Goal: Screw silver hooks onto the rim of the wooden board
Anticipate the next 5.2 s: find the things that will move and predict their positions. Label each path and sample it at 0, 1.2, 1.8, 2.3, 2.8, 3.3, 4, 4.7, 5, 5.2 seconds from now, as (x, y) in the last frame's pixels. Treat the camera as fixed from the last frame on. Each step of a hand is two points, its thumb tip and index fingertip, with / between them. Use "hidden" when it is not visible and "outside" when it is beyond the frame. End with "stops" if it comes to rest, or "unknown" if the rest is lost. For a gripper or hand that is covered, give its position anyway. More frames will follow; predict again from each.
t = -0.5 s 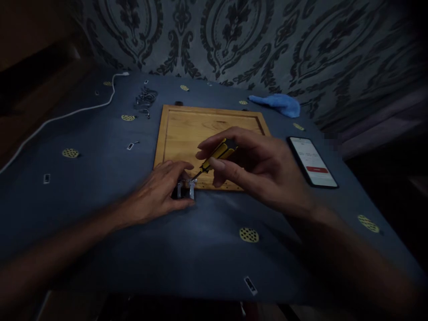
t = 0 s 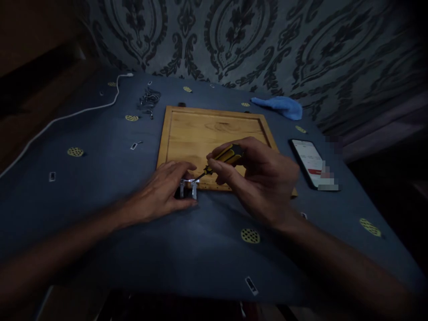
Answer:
yellow and black screwdriver: (218, 161) (217, 163) (215, 162) (228, 142) (202, 144) stops
left hand: (195, 199)/(195, 175) (195, 200)/(195, 176) (198, 200)/(196, 177) (193, 200)/(197, 175) (190, 192)/(191, 170) (111, 225)/(107, 211) (106, 228)/(106, 217) (133, 147)/(145, 147) (132, 148)/(139, 151) (131, 147)/(135, 149)
right hand: (203, 162)/(211, 160) (202, 163)/(212, 160) (198, 164)/(207, 165) (236, 126)/(238, 133) (223, 151)/(220, 158) (215, 215)/(205, 205) (215, 214)/(205, 207) (213, 196)/(203, 184) (212, 197)/(202, 183) (210, 200)/(198, 185)

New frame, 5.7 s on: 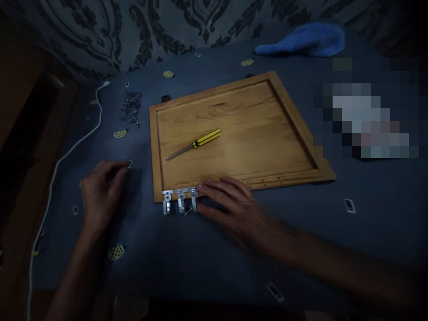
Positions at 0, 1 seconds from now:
small silver screw: (128, 166) (195, 191)
left hand: (127, 166)/(129, 164) (196, 192)/(194, 188)

